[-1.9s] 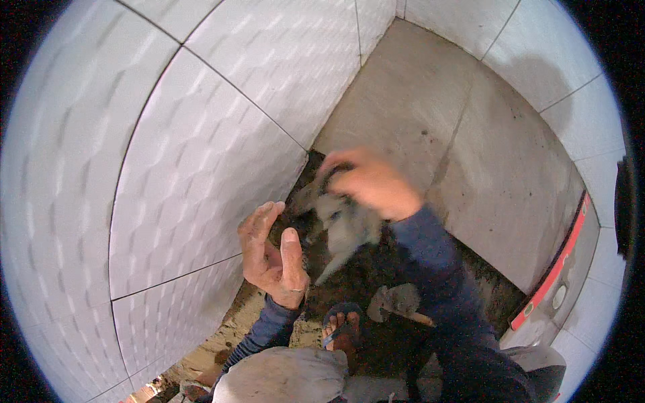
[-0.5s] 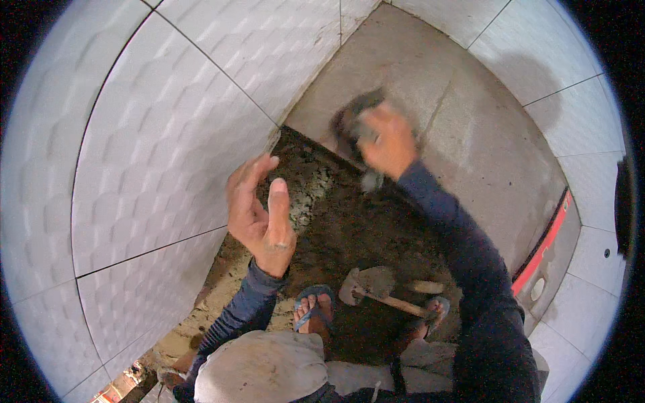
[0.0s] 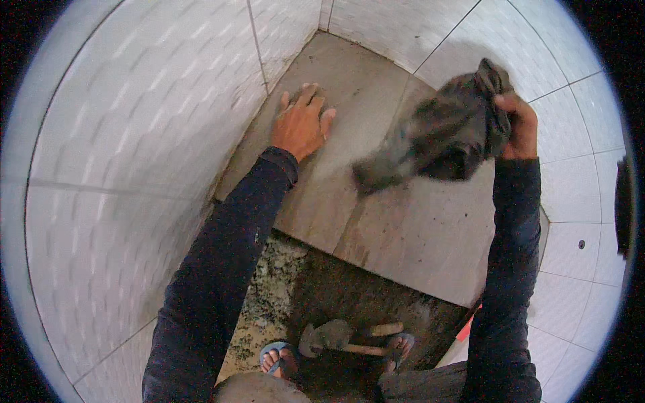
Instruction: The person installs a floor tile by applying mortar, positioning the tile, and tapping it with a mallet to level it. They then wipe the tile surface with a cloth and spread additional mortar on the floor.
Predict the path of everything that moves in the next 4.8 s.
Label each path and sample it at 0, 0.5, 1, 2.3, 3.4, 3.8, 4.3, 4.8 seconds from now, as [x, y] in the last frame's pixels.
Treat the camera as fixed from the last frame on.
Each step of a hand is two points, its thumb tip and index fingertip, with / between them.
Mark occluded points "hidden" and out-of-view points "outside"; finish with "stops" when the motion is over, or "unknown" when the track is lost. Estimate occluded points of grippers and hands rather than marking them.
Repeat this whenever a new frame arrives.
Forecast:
dark grey cloth: [448, 131] [386, 132] [411, 182] [390, 129] [421, 170] [375, 112] [378, 94] [333, 68]
left hand: [330, 112]/[321, 91] [331, 110]/[324, 85] [327, 111]/[318, 86] [329, 113]/[323, 89] [330, 117]/[326, 91] [331, 118]/[326, 92] [335, 117]/[327, 96] [338, 117]/[327, 106]
right hand: [500, 96]/[475, 72] [382, 135]/[388, 115] [416, 143]/[412, 128] [385, 109]/[396, 87] [429, 162]/[435, 153] [386, 102]/[392, 95] [388, 78]/[397, 72] [338, 58]/[347, 46]

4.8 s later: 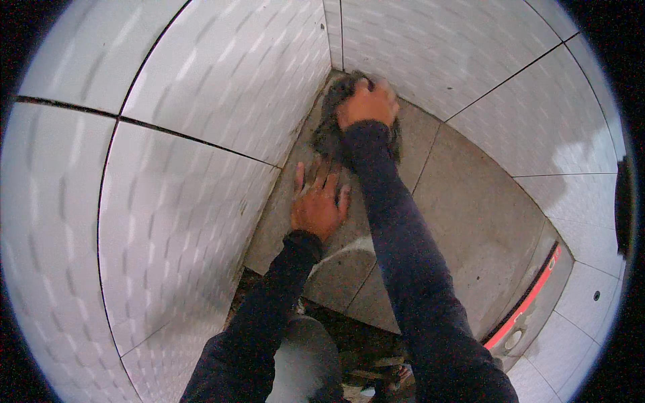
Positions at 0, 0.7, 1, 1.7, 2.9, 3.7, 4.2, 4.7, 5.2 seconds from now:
dark grey cloth: [343, 116] [329, 117] [341, 111] [319, 164] [281, 312] [325, 379] [344, 402] outside outside
left hand: [345, 186]/[335, 170] [349, 184]/[338, 167] [353, 183]/[342, 164] [286, 295]/[284, 297] [243, 332]/[246, 327] [325, 312]/[320, 301] [343, 303]/[339, 291] [343, 307]/[341, 294] [366, 357]/[373, 344]
right hand: [347, 103]/[358, 85] [340, 100]/[338, 83] [349, 94]/[346, 77] [319, 113]/[321, 93] [274, 293]/[284, 260] outside/[341, 386] outside outside outside

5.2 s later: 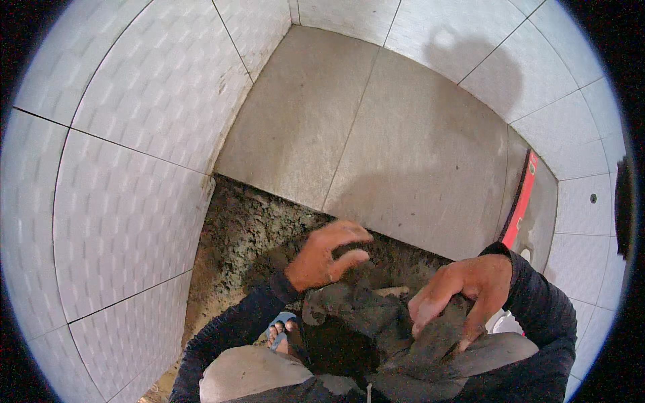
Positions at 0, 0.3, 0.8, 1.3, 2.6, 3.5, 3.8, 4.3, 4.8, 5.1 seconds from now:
dark grey cloth: [398, 322] [389, 303] [276, 339] outside outside outside outside outside outside outside
steel trowel with wooden handle: [381, 293] [381, 293] [381, 293] [352, 294] [250, 205] [306, 234] [329, 235] [376, 248] [420, 290] [385, 283]
left hand: [360, 257]/[364, 236] [349, 262]/[369, 240] [261, 320]/[306, 326] outside outside outside/[338, 402] outside outside outside outside
right hand: [461, 353]/[413, 342] [452, 337]/[399, 318] [368, 292]/[372, 275] [377, 312]/[379, 294] [282, 223]/[289, 210] [324, 248]/[337, 247] [345, 255]/[357, 243] [391, 273]/[400, 263] [420, 299]/[432, 295] [383, 306]/[397, 289]

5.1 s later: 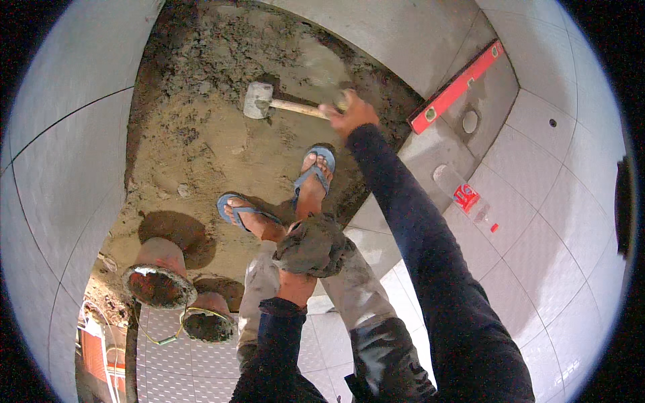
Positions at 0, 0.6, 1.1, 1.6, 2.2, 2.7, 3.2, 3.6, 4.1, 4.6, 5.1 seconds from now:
dark grey cloth: [313, 246] [311, 245] [325, 261] [323, 256] [295, 264] [277, 277] [286, 280] [289, 279] [291, 279] [284, 274] [286, 275]
rubber mallet with wooden handle: [279, 104] [317, 127] [396, 216] stops
steel trowel with wooden handle: [329, 79] [317, 134] [408, 202] [445, 112] [420, 120] [372, 197] [360, 219] [337, 239] [356, 212] [340, 221] [327, 251]
red spirit level: [458, 87] [458, 87] [458, 87] [471, 93] [478, 106] stops
left hand: [302, 242]/[310, 227] [297, 236]/[308, 224] [327, 264]/[328, 247] [310, 250]/[316, 236] [280, 255]/[289, 243] [266, 271]/[272, 255] [287, 281]/[283, 263] [288, 279]/[284, 260] [289, 282]/[290, 264] stops
right hand: [325, 107]/[341, 96] [335, 161]/[331, 144] [400, 210]/[407, 207] [424, 136]/[434, 123] [402, 125]/[407, 118] [356, 214]/[364, 210] [335, 232]/[347, 228] [318, 252]/[330, 246] [329, 231]/[346, 228] [321, 239]/[338, 237] [311, 264]/[326, 258]

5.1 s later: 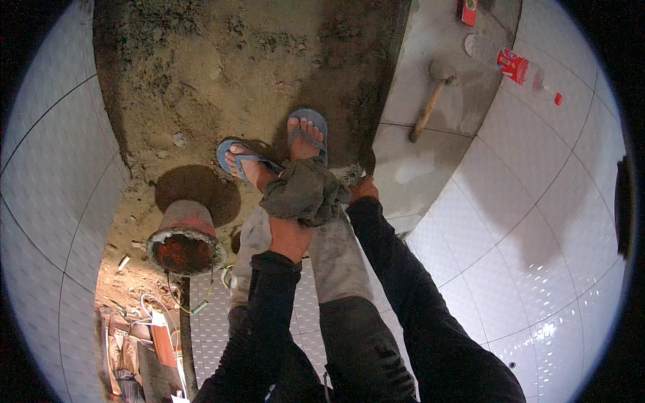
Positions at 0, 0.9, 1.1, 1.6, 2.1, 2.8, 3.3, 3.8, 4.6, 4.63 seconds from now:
dark grey cloth: [304, 192] [317, 185] [292, 195] [307, 200] [274, 245] [238, 291] [295, 255] [292, 253] [317, 231] [317, 231]
steel trowel with wooden handle: [368, 164] [368, 208] [391, 219] [400, 253] [472, 256] [275, 371] [180, 336] stops
left hand: [311, 196]/[306, 175] [320, 199]/[313, 175] [286, 215]/[283, 195] [238, 290]/[247, 272] [242, 326]/[244, 318] [222, 352]/[214, 343] [274, 343]/[272, 334] [294, 344]/[297, 338] outside outside
right hand: [350, 181]/[368, 172] [344, 199]/[348, 188] [376, 246]/[378, 240] [392, 301]/[410, 282] [467, 242]/[472, 229] [339, 342]/[338, 310] [248, 318]/[246, 288] [487, 235]/[489, 198] outside outside

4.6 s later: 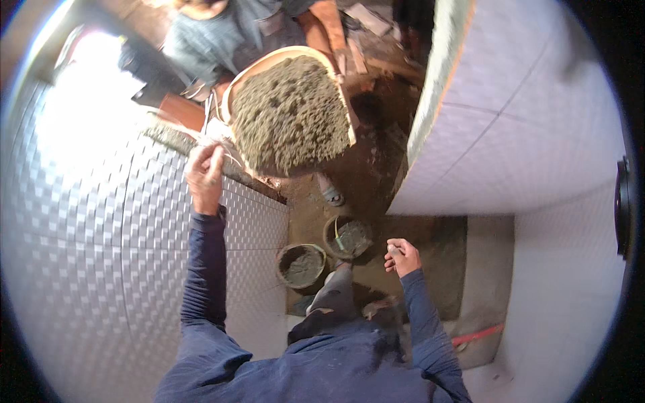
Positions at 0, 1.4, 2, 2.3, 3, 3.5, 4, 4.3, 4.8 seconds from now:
steel trowel with wooden handle: [359, 242] [359, 242] [359, 242] [359, 242] [359, 242] [359, 242] [355, 212] [371, 214] [416, 247]
reddish mortar bucket with yellow handle: [348, 237] [348, 237] [348, 237] [348, 237] [348, 237] [348, 237] [348, 237] [337, 215] [332, 200]
orange plastic scoop basin: [289, 109] [338, 197] [392, 252] [376, 252] [314, 227] [273, 187] [270, 153] hidden hidden
left hand: [216, 150]/[215, 145] [327, 141]/[316, 140] [398, 207]/[393, 203] [382, 205]/[376, 201] [282, 193]/[283, 197] [241, 177]/[240, 179] [285, 214]/[283, 215] [328, 209]/[329, 214] [305, 183]/[302, 187]
right hand: [384, 248]/[383, 244] [357, 267]/[360, 264] [418, 273]/[419, 273] [404, 277]/[404, 277] [404, 309]/[406, 310] [388, 283]/[391, 282] [343, 223]/[345, 221] [366, 238]/[371, 238] [411, 263]/[416, 264]

